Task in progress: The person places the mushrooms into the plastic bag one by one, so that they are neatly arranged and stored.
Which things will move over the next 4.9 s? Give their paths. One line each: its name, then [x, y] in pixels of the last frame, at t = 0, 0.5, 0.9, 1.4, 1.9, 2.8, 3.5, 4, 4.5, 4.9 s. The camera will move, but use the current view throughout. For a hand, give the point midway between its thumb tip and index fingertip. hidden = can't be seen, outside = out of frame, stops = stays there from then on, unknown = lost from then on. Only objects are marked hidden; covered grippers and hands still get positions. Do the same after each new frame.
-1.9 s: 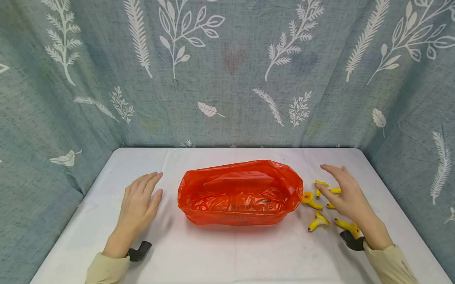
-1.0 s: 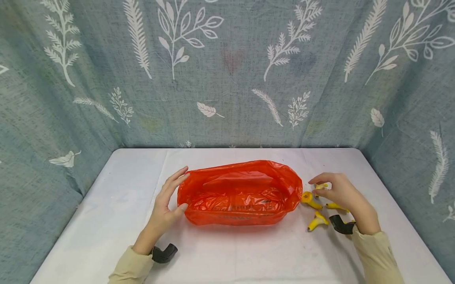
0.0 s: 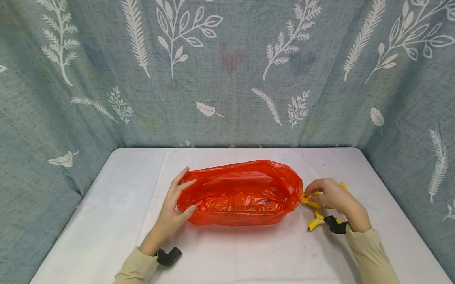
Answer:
yellow chanterelle mushroom: [309, 202] [310, 202] [310, 201] [310, 199] [312, 194] [315, 179] [313, 174] [308, 175] [302, 172] [292, 168]
right hand: [298, 198] [297, 200] [298, 199] [300, 196] [302, 190] [306, 176] [306, 170] [300, 171] [295, 170] [284, 166]

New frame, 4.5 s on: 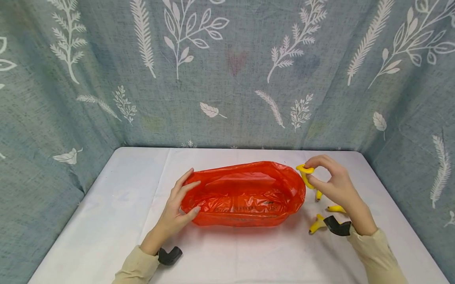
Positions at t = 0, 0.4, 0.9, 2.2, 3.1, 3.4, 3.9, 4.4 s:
yellow chanterelle mushroom: [305, 174] [295, 170] [277, 164] [227, 186] hidden hidden hidden [229, 193]
right hand: [298, 172] [288, 167] [270, 164] [221, 186] [213, 193] [216, 190] stops

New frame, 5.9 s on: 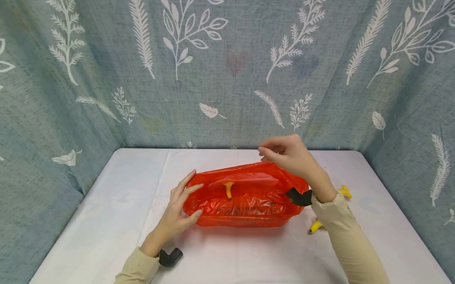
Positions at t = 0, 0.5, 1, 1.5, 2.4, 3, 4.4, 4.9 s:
yellow chanterelle mushroom: [321, 189] [321, 189] [321, 189] [321, 189] [320, 189] [320, 186] [315, 164] [302, 165]
right hand: [250, 153] [298, 140] [317, 154] [312, 177] [308, 186] [308, 184] [305, 160] [294, 161]

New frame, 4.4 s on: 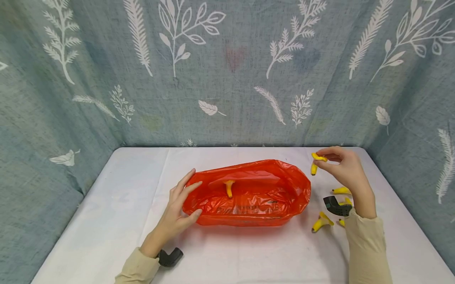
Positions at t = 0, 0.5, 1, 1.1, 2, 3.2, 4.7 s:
yellow chanterelle mushroom: [316, 163] [303, 163] [288, 168] [285, 169] [259, 175] [244, 190] [245, 187]
right hand: [306, 157] [295, 159] [280, 164] [276, 165] [247, 175] [234, 187] [236, 186]

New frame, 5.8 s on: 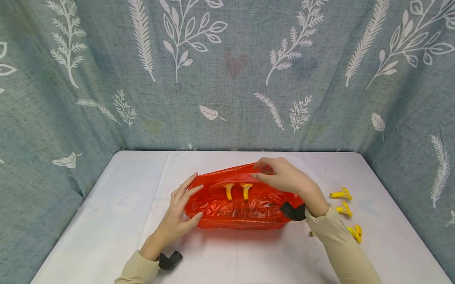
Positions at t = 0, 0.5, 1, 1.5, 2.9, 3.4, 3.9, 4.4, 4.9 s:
yellow chanterelle mushroom: [342, 194] [342, 194] [342, 194] [342, 194] [342, 193] [343, 192] [339, 183] [335, 175] [330, 169]
right hand: [244, 174] [274, 160] [312, 155] [328, 165] [336, 191] [336, 189] [329, 179] [324, 171] [318, 163]

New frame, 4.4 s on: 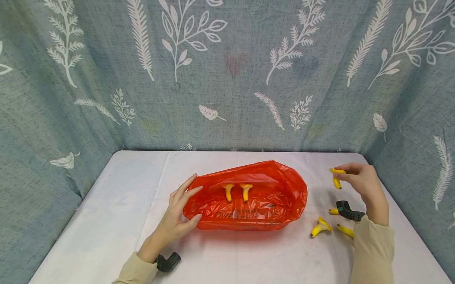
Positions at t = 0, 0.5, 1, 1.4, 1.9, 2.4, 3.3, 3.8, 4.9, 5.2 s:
yellow chanterelle mushroom: [336, 177] [331, 170] [318, 169] [305, 171] [287, 174] [274, 176] [264, 191] stops
right hand: [324, 172] [318, 164] [306, 162] [294, 164] [275, 169] [262, 174] [251, 184] stops

